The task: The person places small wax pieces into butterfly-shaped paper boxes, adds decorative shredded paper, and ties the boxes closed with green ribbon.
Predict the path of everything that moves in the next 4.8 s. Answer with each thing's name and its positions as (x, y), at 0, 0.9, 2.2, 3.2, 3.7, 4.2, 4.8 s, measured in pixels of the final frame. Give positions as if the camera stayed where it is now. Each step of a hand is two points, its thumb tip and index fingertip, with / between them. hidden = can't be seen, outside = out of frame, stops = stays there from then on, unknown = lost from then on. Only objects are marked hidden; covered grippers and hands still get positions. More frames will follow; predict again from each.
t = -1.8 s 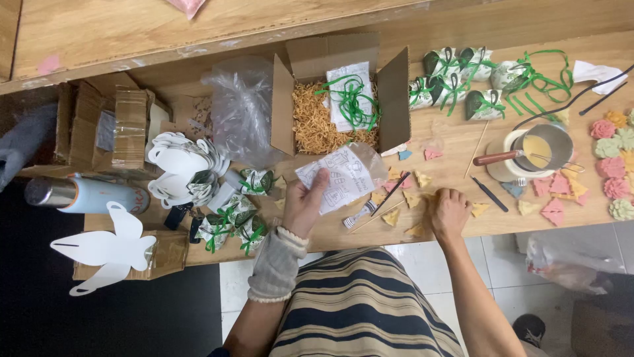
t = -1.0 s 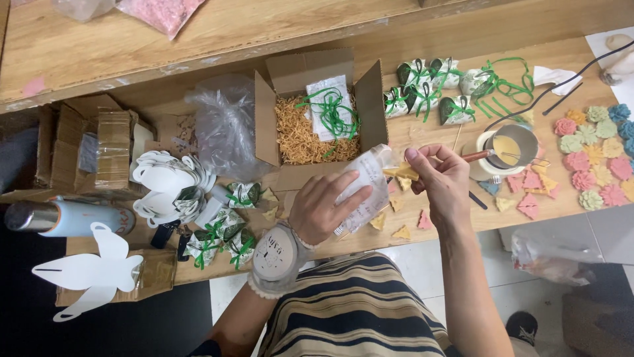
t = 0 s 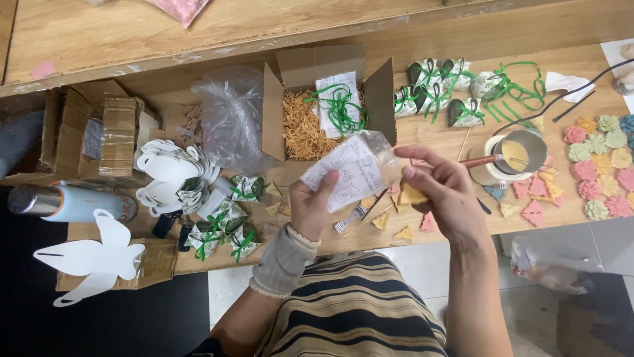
printed white plastic sachet: (351, 171) (346, 179) (349, 173) (353, 172) (350, 169) (351, 171) (372, 155)
yellow triangular wax piece: (411, 193) (405, 213) (403, 162) (404, 158) (390, 179) (413, 157) (365, 176)
left hand: (334, 176)/(338, 169) (350, 208)/(355, 195) (344, 176)/(343, 167) (343, 175)/(343, 169) (339, 174)/(346, 171) (337, 171)/(346, 172) (322, 168)/(340, 154)
right hand: (406, 170)/(396, 155) (389, 197)/(379, 180) (419, 157)/(419, 153) (414, 154)/(411, 144) (400, 174)/(394, 158) (425, 156)/(435, 152) (392, 170)/(389, 165)

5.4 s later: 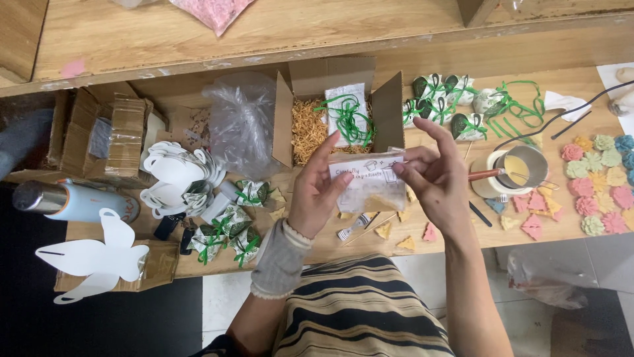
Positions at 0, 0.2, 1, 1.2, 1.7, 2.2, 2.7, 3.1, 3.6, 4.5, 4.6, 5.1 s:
printed white plastic sachet: (369, 181) (368, 174) (376, 176) (372, 172) (355, 199) (363, 185) (366, 184) (362, 181) (359, 182) (352, 184) (354, 182) (327, 210)
yellow triangular wax piece: (376, 203) (377, 203) (378, 201) hidden hidden hidden hidden hidden hidden hidden hidden (314, 202)
left hand: (353, 179)/(342, 138) (351, 174)/(352, 154) (366, 191)/(365, 153) (358, 186)/(355, 155) (363, 197)/(352, 178) (337, 161)/(367, 168) (351, 172)/(368, 157) (353, 173)/(364, 158) (353, 173)/(354, 149) (344, 178)/(351, 155) (340, 179)/(350, 160) (316, 208)/(316, 201)
right hand: (395, 166)/(411, 125) (387, 177)/(389, 158) (409, 156)/(403, 165) (380, 184)/(391, 145) (358, 213)/(356, 176) (371, 192)/(365, 180) (360, 192)/(367, 188) (360, 190)/(376, 170) (358, 200)/(360, 193) (356, 208)/(353, 188) (360, 199)/(358, 185) (327, 214)/(325, 207)

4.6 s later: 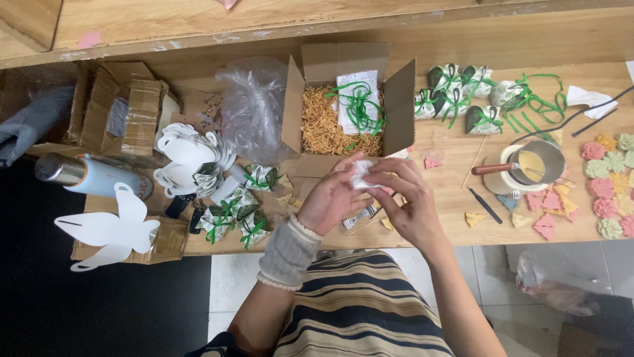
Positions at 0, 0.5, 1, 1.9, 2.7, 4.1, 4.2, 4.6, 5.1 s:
printed white plastic sachet: (363, 176) (334, 203) (255, 227) (153, 234) hidden hidden hidden hidden hidden
yellow triangular wax piece: hidden (321, 194) (240, 223) (153, 232) hidden hidden hidden hidden hidden
butterfly-shaped paper box: (116, 230) (116, 230) (116, 230) (147, 233) (150, 228) (157, 227) (157, 227) (157, 228) (158, 238)
left hand: (349, 172)/(360, 154) (323, 200)/(324, 193) (246, 230)/(245, 225) (132, 264)/(133, 243) (148, 224)/(143, 209) (152, 226)/(151, 218) (150, 229)/(143, 206) (143, 235)/(143, 221) (133, 229)/(137, 194)
right hand: (368, 192)/(367, 179) (334, 206)/(332, 199) (254, 228)/(251, 223) (166, 222)/(172, 196) (166, 220)/(150, 212) (166, 226)/(161, 213) (168, 229)/(163, 216) (168, 222)/(167, 217) (174, 210)/(174, 212)

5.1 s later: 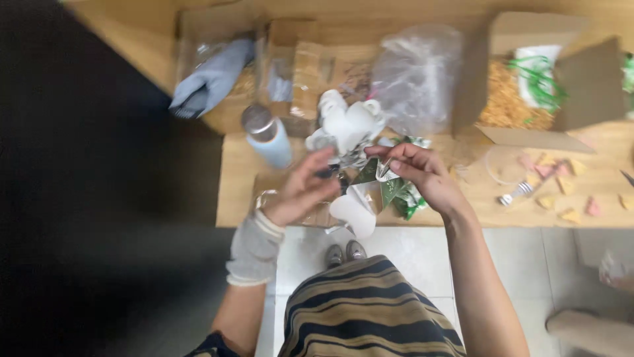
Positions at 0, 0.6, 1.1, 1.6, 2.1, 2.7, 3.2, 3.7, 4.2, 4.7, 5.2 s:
printed white plastic sachet: hidden (444, 209) (450, 166) (467, 160) (487, 125) hidden hidden hidden hidden hidden hidden
butterfly-shaped paper box: (369, 193) (434, 220) (452, 185) (471, 179) (487, 142) (499, 140) (511, 138) (506, 137) (507, 135) (519, 140) (527, 138)
tuft of shredded paper: hidden hidden (465, 111) (534, 69) (581, 72) (521, 111) (537, 109) (527, 115) (516, 111) (497, 108) (479, 106)
left hand: (332, 183)/(329, 149) (433, 236)/(445, 181) (461, 193)/(431, 151) (482, 184)/(446, 146) (493, 145)/(469, 111) (508, 143)/(488, 104) (523, 140)/(501, 97) (517, 138)/(497, 97) (515, 134)/(492, 98) (529, 146)/(514, 99) (532, 148)/(522, 96)
right hand: (389, 166)/(388, 168) (496, 179)/(484, 170) (467, 129)/(450, 115) (554, 60)/(546, 48) (590, 69)/(599, 58) (528, 127)/(527, 130) (537, 112)/(575, 56) (539, 120)/(525, 104) (571, 110)/(568, 91) (536, 122)/(539, 118) (538, 116)/(550, 78)

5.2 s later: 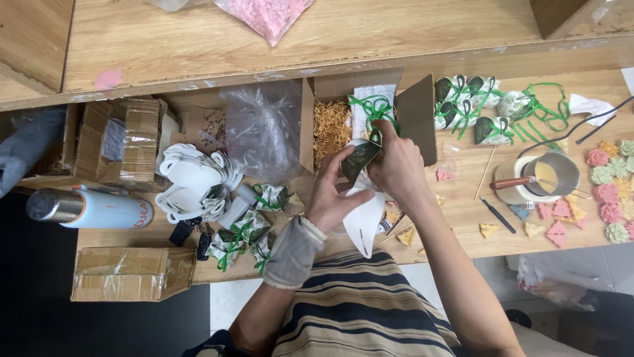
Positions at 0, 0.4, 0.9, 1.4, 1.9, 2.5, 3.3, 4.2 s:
butterfly-shaped paper box: (363, 188) (311, 178) (299, 187) (307, 190) (322, 189) (333, 157) (344, 165) (338, 161)
tuft of shredded paper: (321, 155) (309, 154) (296, 163) (305, 167) (325, 162) (338, 132) (361, 147) hidden
tuft of shredded paper: hidden hidden hidden (356, 146) (369, 125) (382, 120) (401, 110) (418, 96)
left hand: (370, 197)/(351, 147) (313, 181)/(294, 148) (297, 187)/(281, 160) (306, 190)/(289, 160) (321, 186)/(305, 149) (333, 157)/(332, 125) (348, 168)/(343, 122) (341, 166)/(324, 139)
right hand: (372, 164)/(380, 123) (401, 141)/(394, 135) (369, 142)/(365, 135) (364, 142)/(358, 139) (391, 113)/(376, 105) (363, 145)/(351, 119) (411, 106)/(403, 91) (433, 94)/(427, 79)

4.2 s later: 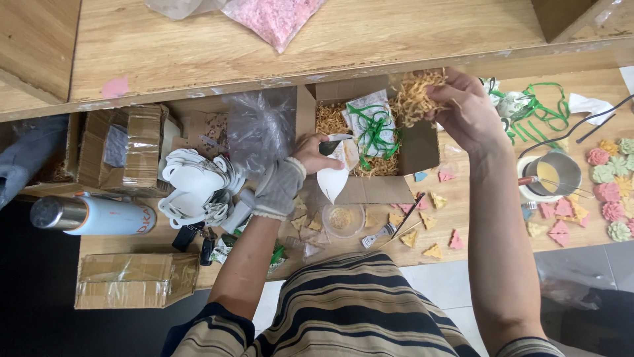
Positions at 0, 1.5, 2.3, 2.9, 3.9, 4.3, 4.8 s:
butterfly-shaped paper box: (337, 162) (353, 162) (349, 157) (358, 171) (354, 168) (359, 169) (354, 164)
tuft of shredded paper: (416, 96) (364, 137) (352, 138) (363, 154) (356, 152) (362, 156) (355, 145)
left hand: (340, 167)/(323, 140) (362, 168)/(341, 127) (353, 160)/(335, 124) (367, 179)/(352, 134) (359, 172)/(343, 132) (367, 178)/(348, 134) (356, 169)/(341, 132)
right hand: (431, 93)/(425, 79) (368, 150)/(387, 111) (369, 160)/(373, 136) (367, 160)/(379, 95) (370, 140)/(371, 113) (370, 144)/(373, 116) (362, 165)/(371, 115)

